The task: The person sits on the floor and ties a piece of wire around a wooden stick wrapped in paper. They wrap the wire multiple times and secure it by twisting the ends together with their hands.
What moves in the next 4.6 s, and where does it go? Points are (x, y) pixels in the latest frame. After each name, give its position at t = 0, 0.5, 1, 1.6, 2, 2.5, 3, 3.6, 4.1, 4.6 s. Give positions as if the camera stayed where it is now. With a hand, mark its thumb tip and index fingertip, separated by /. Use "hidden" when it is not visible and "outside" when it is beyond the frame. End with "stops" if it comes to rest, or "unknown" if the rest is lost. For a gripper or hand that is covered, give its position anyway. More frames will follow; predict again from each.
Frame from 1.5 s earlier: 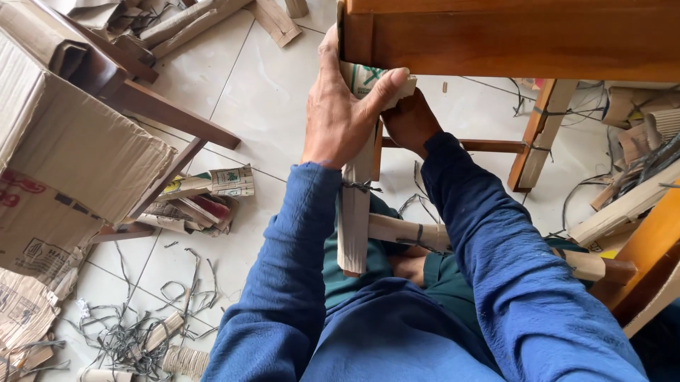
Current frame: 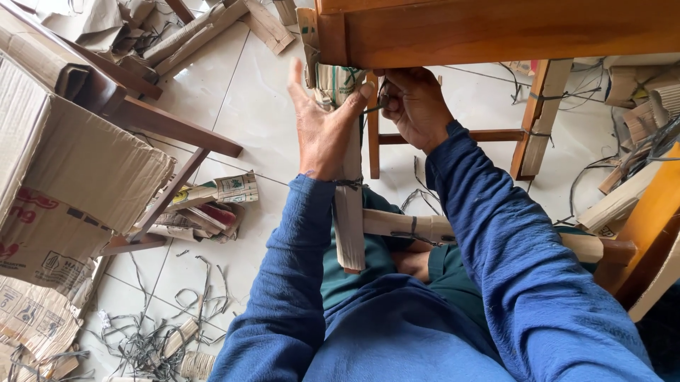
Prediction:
gray wire tie: (370, 109) (366, 97) (378, 83) (397, 88) (361, 94) (379, 81) (352, 88) (345, 101) (349, 100) (346, 107)
left hand: (367, 85)/(295, 58) (322, 86)/(310, 81) (356, 93)/(318, 55) (361, 84)/(309, 83) (348, 99)/(352, 89) (340, 78)/(341, 80) (307, 86)/(304, 89) (311, 105)/(315, 91) (335, 89)/(341, 83) (336, 98)/(343, 101)
right hand: (382, 64)/(378, 75) (388, 63)/(383, 71) (404, 62)/(400, 72) (375, 89)/(374, 111) (352, 60)/(351, 89) (451, 29)/(409, 62) (388, 81)/(383, 88) (380, 76)/(381, 95) (357, 91)/(361, 105) (349, 113)/(360, 121)

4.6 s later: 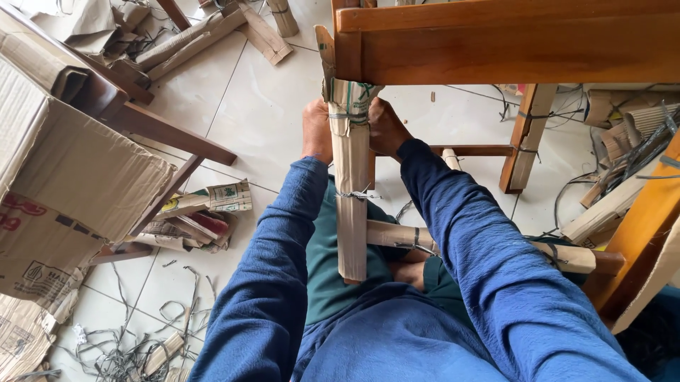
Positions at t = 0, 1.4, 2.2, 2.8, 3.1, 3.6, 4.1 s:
gray wire tie: (348, 117) (371, 95) (397, 79) (393, 86) (368, 90) (367, 73) (378, 88)
left hand: (339, 107)/(346, 111) (360, 98)/(351, 112) (387, 77)/(380, 69) (381, 94)/(391, 96) (388, 106)/(390, 113) (362, 87)/(367, 102) (372, 104)/(372, 111)
right hand: (351, 122)/(362, 130) (394, 87)/(383, 90) (384, 86)/(386, 106) (379, 102)/(374, 97) (383, 87)/(378, 86) (371, 106)/(367, 91) (369, 96)/(373, 94)

